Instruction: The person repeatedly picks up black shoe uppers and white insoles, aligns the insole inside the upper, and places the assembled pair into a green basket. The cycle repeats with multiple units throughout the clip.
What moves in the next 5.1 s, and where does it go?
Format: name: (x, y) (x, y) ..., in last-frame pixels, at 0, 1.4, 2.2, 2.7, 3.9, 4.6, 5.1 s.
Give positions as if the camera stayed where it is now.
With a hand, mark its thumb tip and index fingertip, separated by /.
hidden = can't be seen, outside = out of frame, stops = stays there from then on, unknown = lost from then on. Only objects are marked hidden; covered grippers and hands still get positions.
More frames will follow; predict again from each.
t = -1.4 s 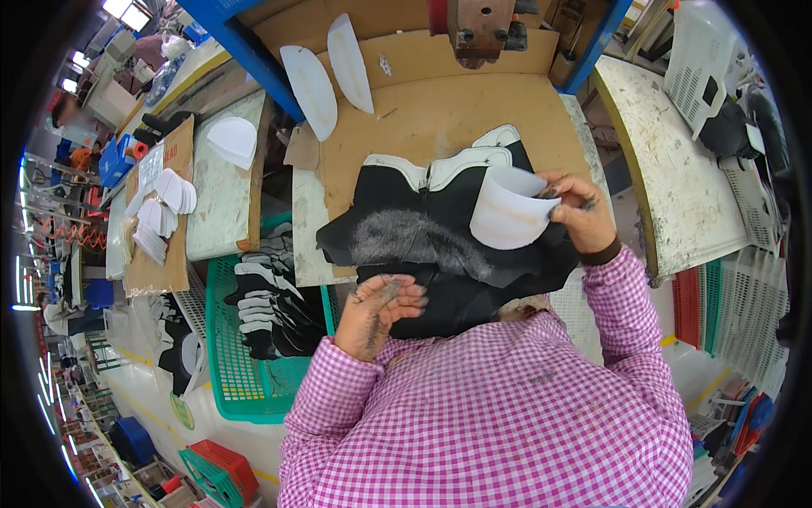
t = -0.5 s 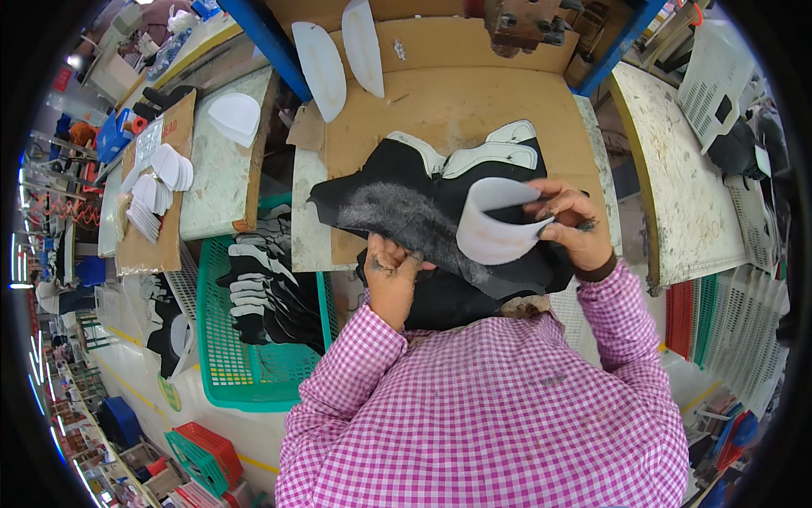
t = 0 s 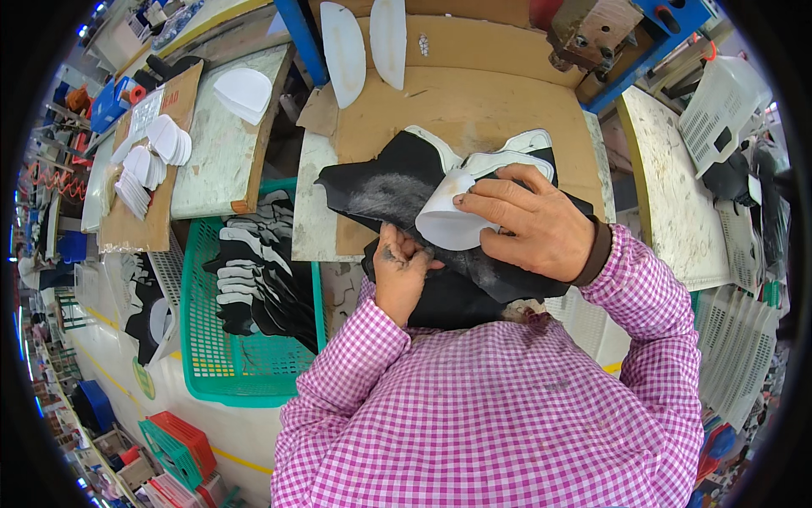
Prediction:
black shoe upper with white trim: (412, 197) (412, 182) (394, 165) (421, 172) (438, 195) (334, 174) (316, 157)
white curved insole piece: (449, 216) (426, 218) (387, 202) (403, 211) (418, 229) (345, 206) (347, 185)
left hand: (428, 247)/(414, 232) (429, 227)/(425, 206) (374, 193)/(370, 179) (386, 203)/(374, 184) (412, 240)/(400, 209) (283, 230)/(272, 215) (313, 234)/(303, 219)
right hand: (497, 246)/(505, 239) (475, 258)/(481, 249) (490, 235)/(460, 198) (518, 219)/(517, 177) (445, 278)/(430, 238) (453, 305)/(441, 269) (380, 169)/(376, 149)

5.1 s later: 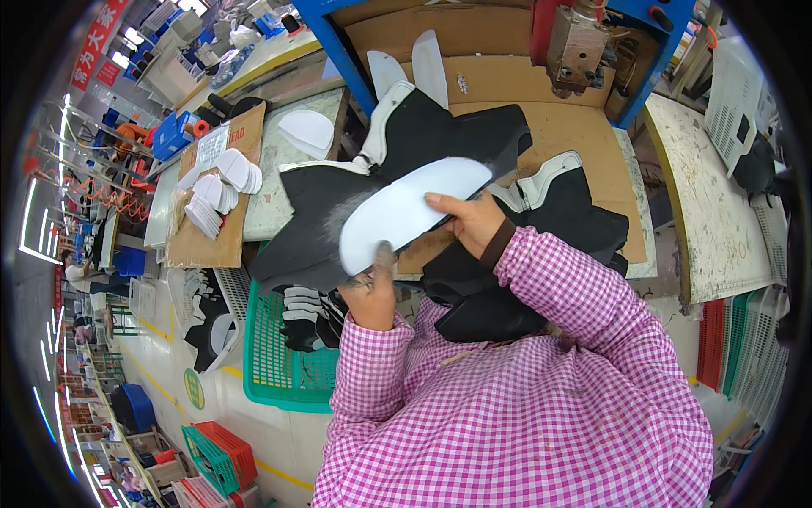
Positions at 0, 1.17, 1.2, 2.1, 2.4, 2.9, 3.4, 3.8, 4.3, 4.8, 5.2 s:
black shoe upper with white trim: (381, 184) (405, 184) (422, 198) (387, 217) (300, 342) (300, 316) stops
white curved insole piece: (406, 211) (419, 222) (420, 224) hidden hidden (312, 335) hidden hidden hidden hidden hidden
black shoe upper with white trim: (539, 216) (539, 216) (539, 216) (539, 216) (539, 216) (539, 216) (529, 255) (531, 249) (482, 165) (456, 112) (544, 150)
left hand: (377, 251)/(369, 239) (414, 237)/(388, 218) (422, 239)/(398, 217) (261, 320)/(285, 282) (270, 362)/(269, 355) (346, 332)/(331, 324) (331, 316)/(329, 299) (495, 308)/(500, 265) (420, 212)/(430, 197) (369, 154)/(361, 139) (426, 174)/(438, 166)
right hand: (432, 196)/(429, 179) (439, 227)/(439, 196) (439, 232)/(436, 197) (434, 217)/(416, 191) (378, 308)/(318, 301) (504, 204)/(491, 170) (541, 231)/(550, 201) (549, 208)/(560, 171) (613, 190)/(589, 174) (568, 118)/(562, 112) (642, 189)/(637, 175)

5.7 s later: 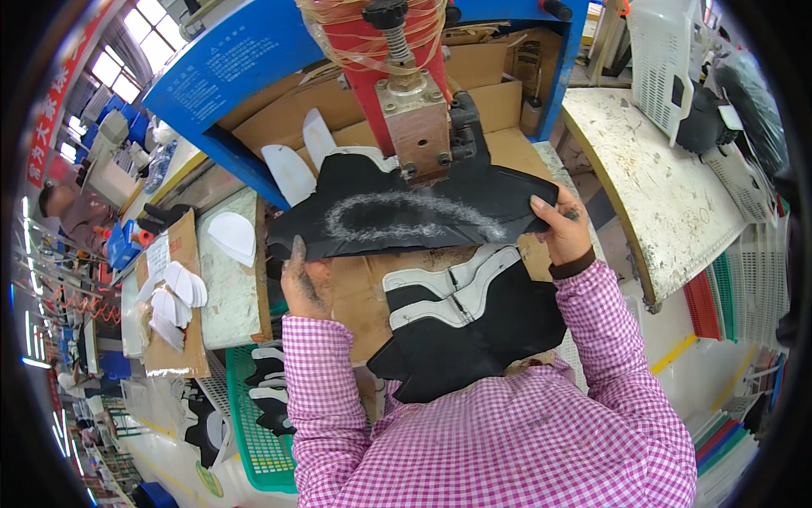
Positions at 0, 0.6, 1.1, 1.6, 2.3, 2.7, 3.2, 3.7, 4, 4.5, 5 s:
black shoe upper with white trim: (409, 210) (430, 225) (357, 210) (493, 200) (423, 256) (371, 240) (445, 291) (445, 347) stops
white curved insole piece: (291, 174) (291, 174) (291, 174) (291, 174) (291, 174) (291, 174) (291, 174) (297, 187) (293, 201) (347, 282) (390, 282)
left hand: (307, 237)/(313, 223) (332, 264)/(330, 254) (267, 256)/(267, 241) (387, 230)/(389, 218) (333, 295)/(331, 280) (281, 282)/(276, 264) (357, 319)/(362, 302) (290, 199)/(279, 195) (280, 210)/(279, 204) (337, 278)/(341, 262) (308, 320)/(318, 271)
right hand: (544, 203)/(540, 188) (565, 205)/(558, 188) (504, 170)/(496, 160) (619, 197)/(614, 178) (557, 229)/(549, 210) (517, 189)/(509, 169) (583, 278)/(580, 259) (565, 228)/(563, 223) (553, 253)/(551, 240) (432, 330)/(415, 324) (522, 240)/(526, 235)

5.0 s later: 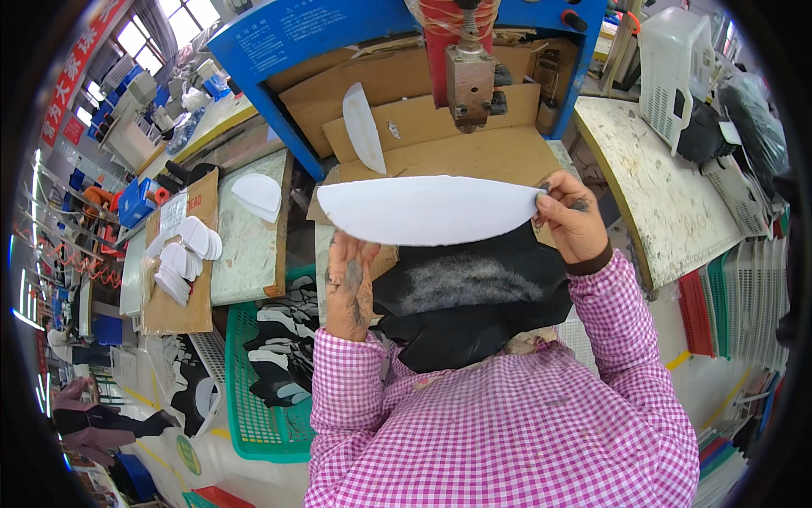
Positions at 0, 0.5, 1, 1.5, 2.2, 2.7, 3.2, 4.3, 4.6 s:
black shoe upper with white trim: (472, 277) (472, 277) (472, 277) (472, 277) (472, 277) (458, 268) (425, 267) (415, 260) (414, 256)
white curved insole piece: (429, 210) (391, 261) (439, 251) (476, 223) (524, 245) (510, 252) (466, 269) (440, 278) (437, 276)
left hand: (342, 249)/(351, 216) (366, 280)/(374, 225) (434, 289)/(425, 237) (451, 298)/(408, 241) (426, 328)/(434, 321) (434, 310)/(423, 298) (444, 309)/(423, 301) (449, 312)/(435, 287) (444, 290)/(443, 276)
right hand: (538, 197)/(541, 193) (480, 232)/(482, 228) (470, 239)/(471, 235) (512, 216)/(512, 217) (557, 260)/(561, 260) (543, 269)/(548, 267) (517, 277)/(500, 272) (486, 300)/(476, 289) (483, 299)/(470, 288)

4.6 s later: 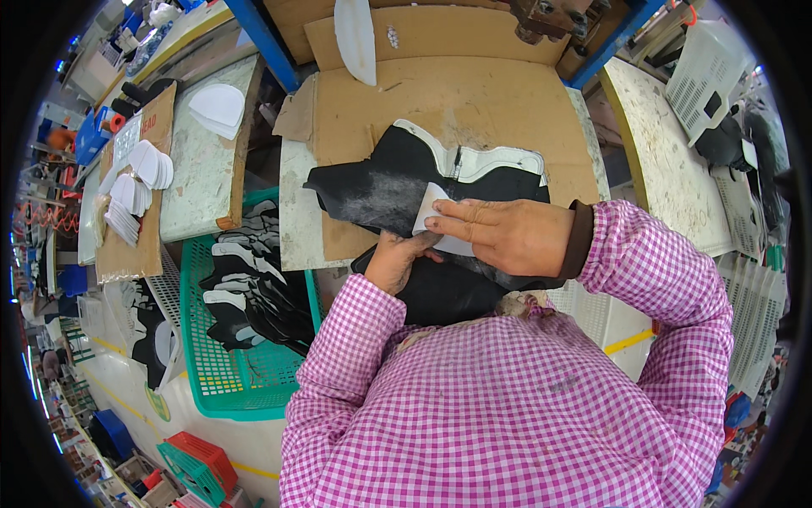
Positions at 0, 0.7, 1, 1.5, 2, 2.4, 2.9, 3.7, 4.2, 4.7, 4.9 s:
black shoe upper with white trim: (412, 190) (399, 169) (361, 150) (407, 193) (394, 201) (402, 198) (415, 200) (529, 160) (580, 162) (549, 153) (535, 160)
white curved insole piece: (435, 218) (380, 207) (354, 202) (395, 235) (406, 235) (394, 233) (402, 231) (515, 194) (543, 192) (515, 196) (508, 202)
left hand: (434, 232)/(433, 214) (422, 210)/(422, 203) (335, 198)/(330, 182) (380, 244)/(380, 233) (388, 244)/(382, 241) (370, 239)/(365, 230) (384, 251)/(371, 224) (468, 245)/(470, 231) (481, 220)/(488, 181) (456, 208)/(451, 192) (471, 224)/(463, 203)
right hand: (485, 252)/(471, 237) (443, 246)/(414, 230) (541, 227)/(544, 112) (511, 211)/(502, 174) (470, 228)/(453, 204) (432, 263)/(409, 237) (435, 258)/(413, 242) (543, 194)/(538, 172) (557, 196)/(559, 180) (536, 205)/(537, 183) (516, 206)/(519, 188)

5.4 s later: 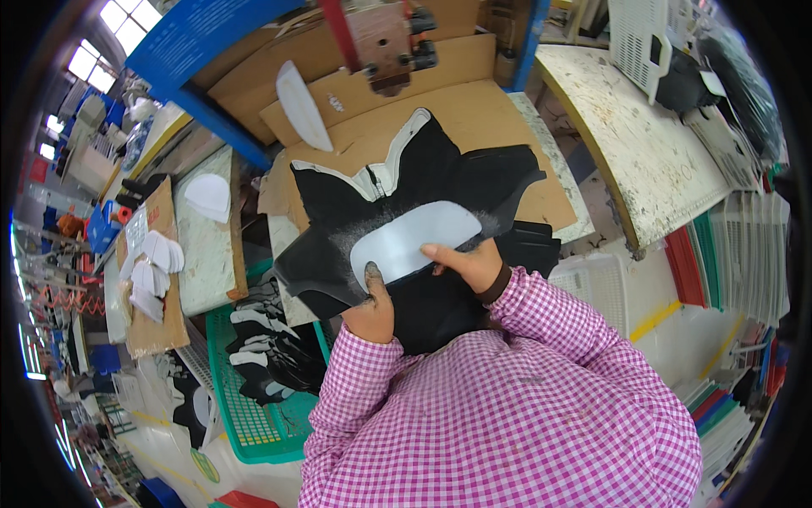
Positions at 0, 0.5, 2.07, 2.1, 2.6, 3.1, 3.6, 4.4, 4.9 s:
black shoe upper with white trim: (390, 210) (318, 223) (245, 400) (253, 391) (259, 385) (258, 392) stops
white curved insole piece: (412, 241) (352, 250) (258, 410) (267, 402) (281, 391) hidden hidden hidden hidden
black shoe upper with white trim: (438, 311) (438, 311) (438, 311) (438, 311) (452, 282) (442, 299) (415, 250) (367, 201) (327, 175)
left hand: (373, 268)/(361, 255) (343, 287)/(328, 269) (292, 399)/(275, 396) (300, 394)/(284, 392) (269, 386)/(251, 375) (326, 281)/(315, 254) (395, 312)/(383, 276) (326, 239)/(315, 228) (225, 248)/(233, 225)
right hand: (429, 252)/(429, 225) (387, 253)/(389, 243) (358, 296)/(311, 288) (368, 289)/(322, 278) (447, 234)/(442, 192) (466, 278)/(464, 250) (433, 206)/(441, 171) (487, 169)/(474, 162) (445, 106)/(437, 109)

